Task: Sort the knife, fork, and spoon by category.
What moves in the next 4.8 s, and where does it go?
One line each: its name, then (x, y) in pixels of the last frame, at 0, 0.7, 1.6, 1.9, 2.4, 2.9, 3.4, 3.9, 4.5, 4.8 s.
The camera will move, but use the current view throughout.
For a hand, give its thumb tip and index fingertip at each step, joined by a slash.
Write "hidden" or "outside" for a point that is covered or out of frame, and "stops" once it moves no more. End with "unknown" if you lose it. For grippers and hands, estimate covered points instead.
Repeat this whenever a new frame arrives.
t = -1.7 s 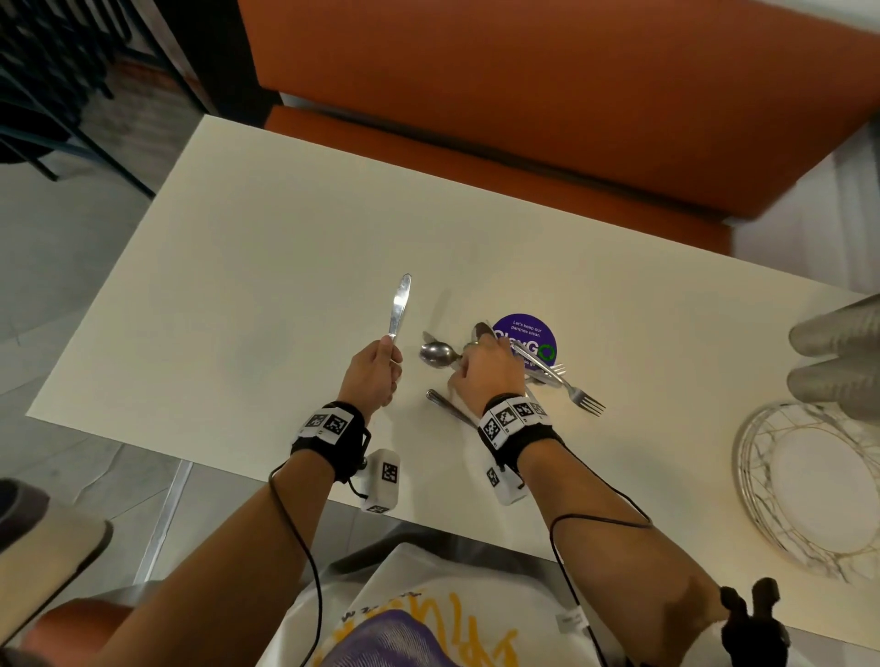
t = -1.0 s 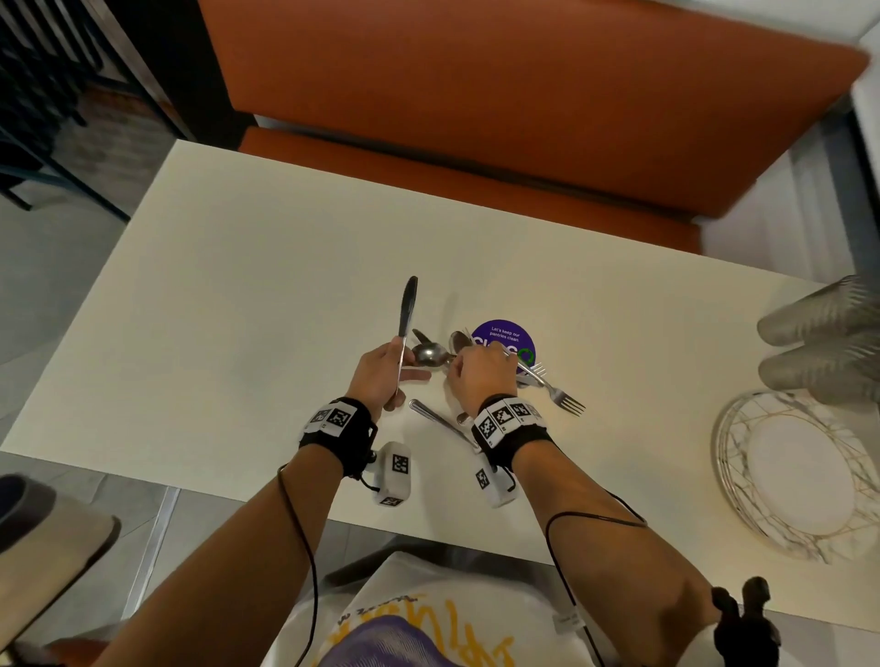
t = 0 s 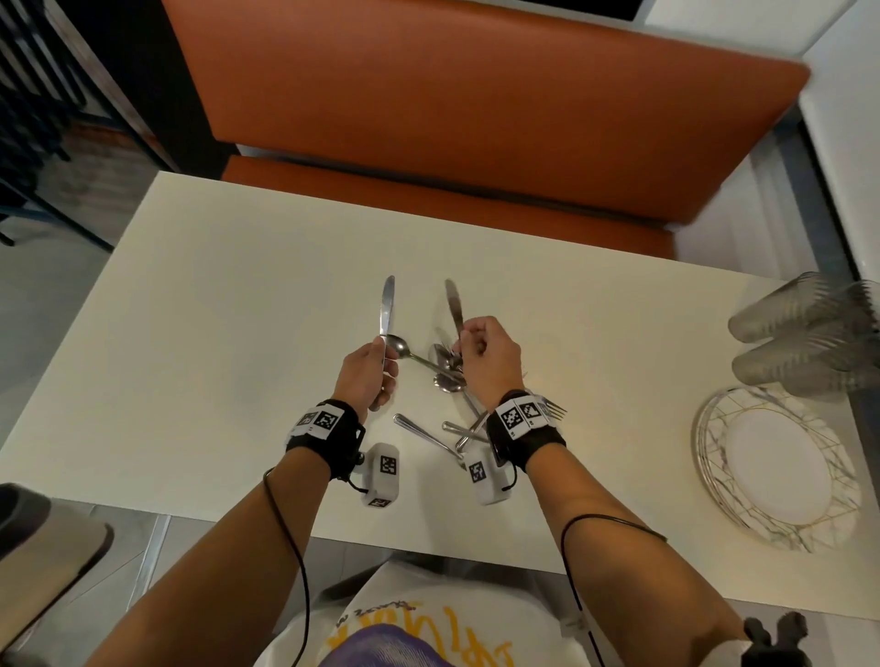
silver table knives: (386, 319) (439, 334) (463, 358) (465, 357) (466, 354) (490, 323) (495, 339) stops
silver table knife: (458, 319) (460, 321) (467, 352) hidden hidden hidden hidden hidden hidden hidden
silver spoon: (454, 366) (454, 366) (454, 366) (454, 366) (454, 366) (454, 366) (454, 366) (454, 366) (480, 386) (475, 402)
left hand: (380, 341)/(396, 358) (428, 354)/(445, 367) (453, 366)/(468, 384) (449, 367)/(462, 388) (440, 349)/(434, 372) (452, 318)/(460, 318) (457, 337)/(463, 334) (452, 338)/(455, 333) (462, 399)/(464, 377) (450, 410)/(452, 393)
right hand: (467, 334)/(465, 329) (458, 321)/(456, 319) (494, 319)/(501, 293) (495, 329)/(493, 315) (509, 339)/(498, 332) (534, 338)/(524, 334) (523, 355)/(523, 349) (526, 352)/(529, 346) (513, 395)/(516, 370) (527, 413)/(516, 390)

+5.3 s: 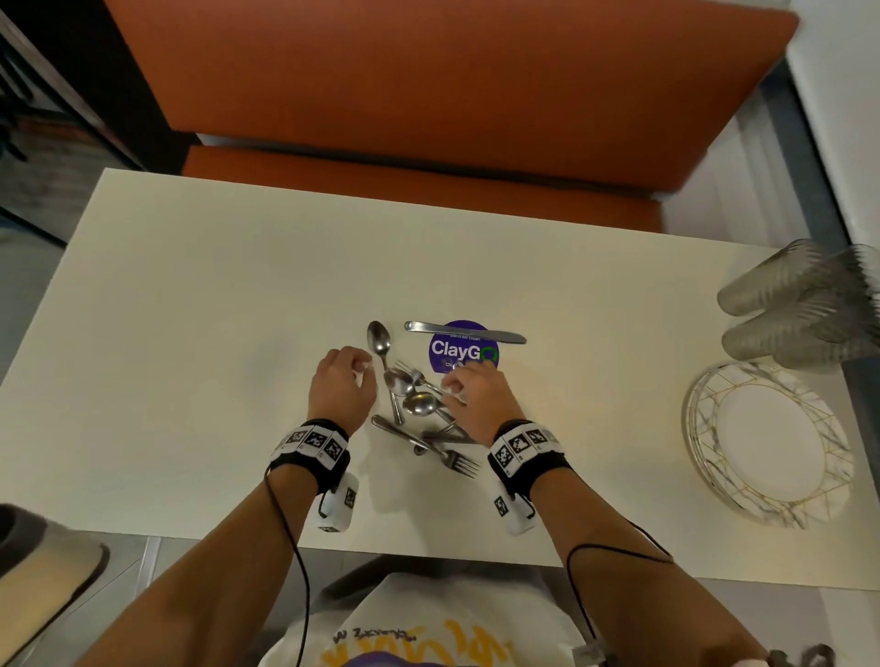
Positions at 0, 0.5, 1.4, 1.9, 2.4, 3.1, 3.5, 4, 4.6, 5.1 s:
silver spoon: (386, 369) (381, 363) (304, 377) (312, 374) (353, 359) (319, 367) (304, 362) (353, 356) (424, 369) (461, 393)
silver spoon: (426, 404) (419, 353) (381, 363) (381, 363) (381, 363) (381, 363) (367, 355) (351, 358) hidden hidden
silver spoon: (403, 385) (403, 385) (406, 384) (398, 387) (372, 371) hidden hidden hidden hidden hidden
left hand: (368, 371)/(369, 362) (366, 364)/(379, 354) (304, 385)/(324, 387) (311, 386)/(331, 388) (348, 368)/(372, 364) (321, 375)/(336, 379) (302, 372)/(323, 370) (351, 358)/(374, 357) (408, 378)/(428, 394) (447, 418)/(463, 421)
right hand: (443, 397)/(447, 387) (414, 371)/(423, 371) (395, 382)/(394, 376) (393, 385)/(392, 380) (364, 329)/(370, 322) (383, 325)/(384, 315) (375, 320)/(375, 315) (366, 319)/(368, 310) (455, 343)/(454, 339) (523, 438)/(535, 437)

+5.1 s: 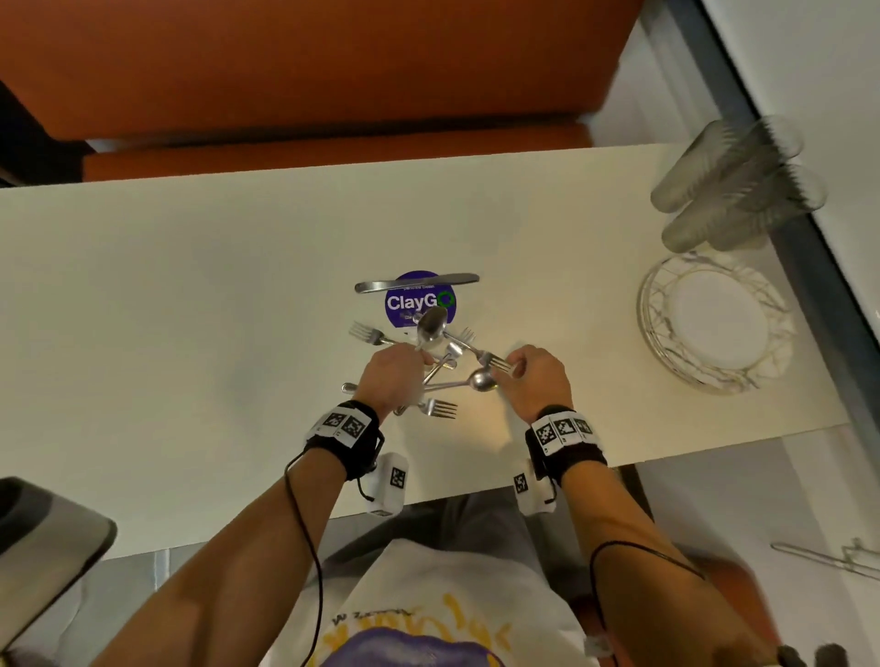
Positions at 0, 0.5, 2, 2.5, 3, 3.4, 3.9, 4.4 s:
silver spoon: (425, 338) (440, 337) (487, 305) (477, 269) (447, 259) (450, 256) (449, 257) (437, 296)
silver spoon: (458, 384) (469, 384) (453, 335) hidden hidden hidden hidden hidden
left hand: (418, 367)/(433, 364) (417, 348)/(434, 358) (455, 322)/(473, 335) (444, 315)/(454, 318) (396, 307)/(401, 302) (401, 308)/(402, 301) (399, 311)/(398, 300) (463, 348)/(459, 341)
right hand: (495, 370)/(507, 366) (515, 369)/(518, 369) (493, 269)/(493, 267) (485, 266)/(477, 271) (478, 291)/(473, 296) (477, 290)/(471, 292) (475, 288)/(475, 289) (528, 329)/(520, 324)

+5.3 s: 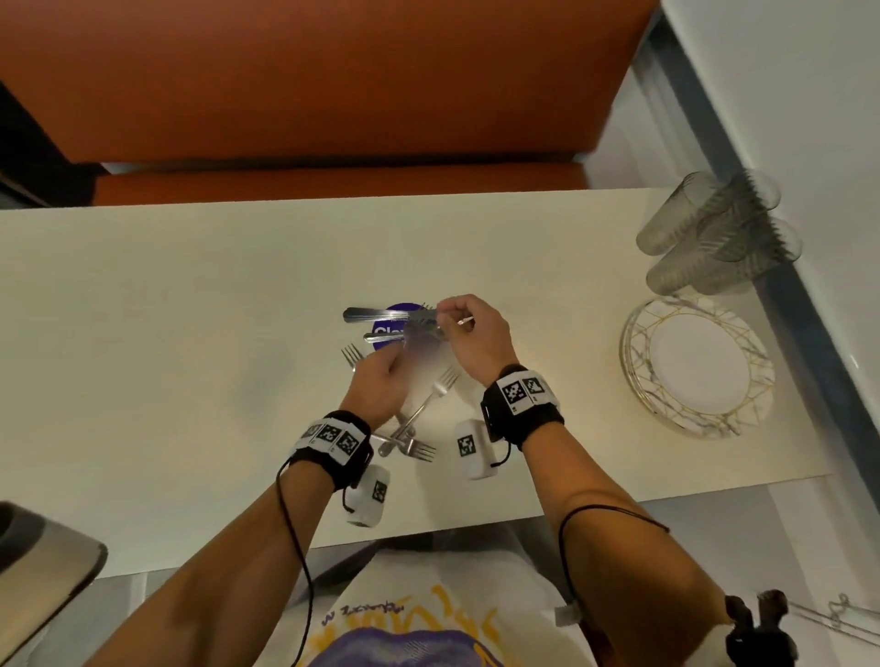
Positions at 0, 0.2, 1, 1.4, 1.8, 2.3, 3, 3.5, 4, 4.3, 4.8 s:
silver fork: (413, 351) (349, 351) (319, 371) (340, 374) (355, 380) (369, 382) (388, 385) (370, 387) (363, 376) (382, 365) (392, 391)
silver fork: (356, 360) (356, 360) (351, 343) (338, 372) hidden hidden hidden hidden hidden hidden hidden
silver fork: (422, 407) (422, 407) (422, 407) (422, 407) (422, 407) (410, 420) (373, 408) hidden hidden hidden hidden
silver fork: (403, 444) (403, 444) (403, 444) (403, 444) (403, 444) (403, 444) (403, 444) (388, 444) (402, 420) (384, 410) (383, 407)
left hand: (407, 357)/(423, 364) (351, 368)/(370, 369) (319, 381)/(337, 374) (328, 383)/(354, 378) (345, 383)/(369, 388) (361, 397)/(379, 407) (381, 380)/(402, 391) (357, 402)/(377, 409) (352, 389)/(372, 397) (367, 383)/(386, 391) (385, 383)/(407, 395)
right hand: (446, 315)/(442, 310) (402, 346)/(400, 345) (352, 348)/(351, 348) (341, 362)/(352, 349) (370, 350)/(376, 344) (445, 386)/(456, 378) (403, 357)/(407, 350) (401, 455)/(406, 435) (442, 406)/(443, 394) (412, 344)/(416, 339) (402, 352)/(410, 333)

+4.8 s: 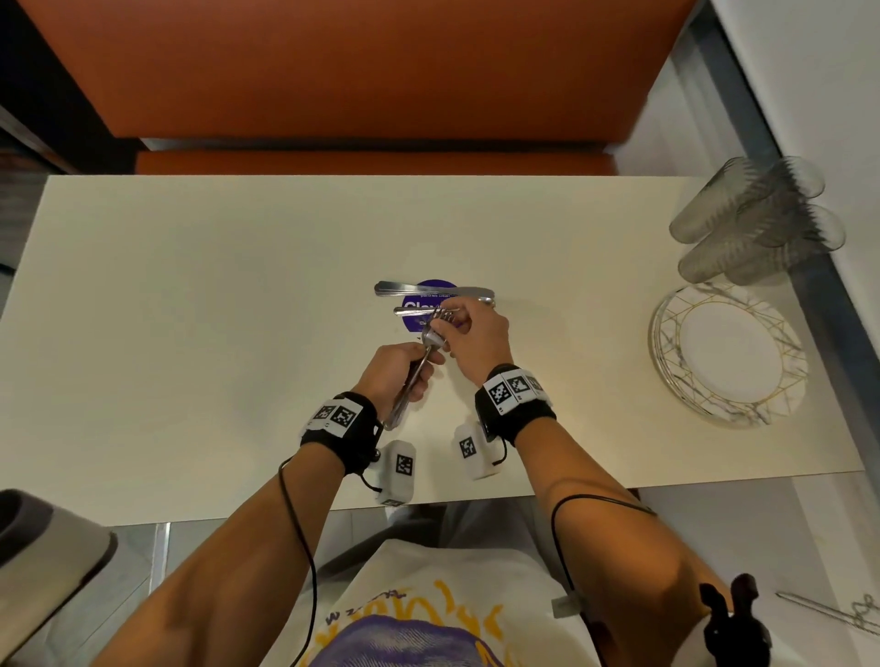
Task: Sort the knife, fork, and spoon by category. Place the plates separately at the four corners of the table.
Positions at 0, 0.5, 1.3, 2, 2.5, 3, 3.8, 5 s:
silver fork: (421, 364) (434, 341) (440, 341) (450, 331) (451, 330) (481, 329) stops
white marbled plate with gold lines: (729, 352) (729, 352) (729, 352) (729, 352) (729, 352) (729, 352) (713, 353) (567, 224)
left hand: (418, 351)/(438, 364) (426, 349)/(437, 364) (399, 348)/(400, 343) (408, 336)/(410, 326) (404, 334)/(402, 320) (551, 310)/(559, 314) (677, 335)/(648, 329) (349, 245)/(341, 252)
right hand: (436, 322)/(445, 305) (448, 313)/(443, 312) (464, 348)/(466, 332) (476, 341)/(482, 325) (487, 342)/(496, 323) (608, 323)/(596, 318) (755, 350)/(781, 356) (623, 239)/(618, 250)

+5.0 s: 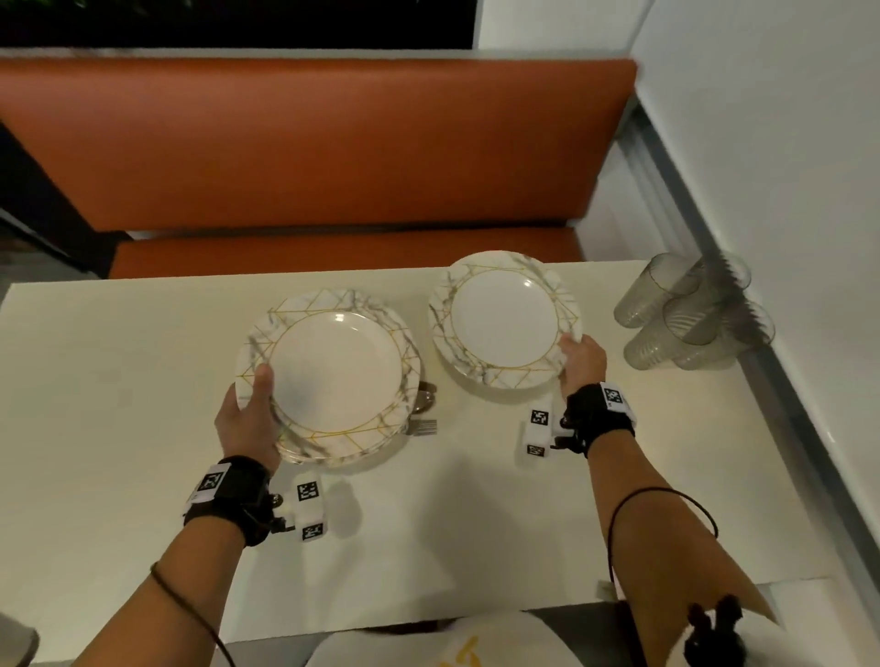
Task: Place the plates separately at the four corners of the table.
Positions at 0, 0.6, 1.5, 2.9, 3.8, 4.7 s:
white marbled plate with gold lines: (331, 373) (317, 370) (403, 401) (537, 522) (551, 472) hidden
white marbled plate with gold lines: hidden hidden hidden (317, 499) (253, 355) (237, 334)
white marbled plate with gold lines: hidden hidden hidden hidden (148, 508) (118, 511)
left hand: (268, 366)/(266, 366) (249, 377)/(244, 385) (307, 404)/(322, 411) (241, 482)/(254, 493) (1, 543)/(82, 543) outside/(29, 562)
right hand: (558, 334)/(554, 344) (550, 338)/(546, 350) (449, 361)/(462, 330) (594, 518)/(607, 502) (318, 339)/(328, 328) (292, 338)/(307, 339)

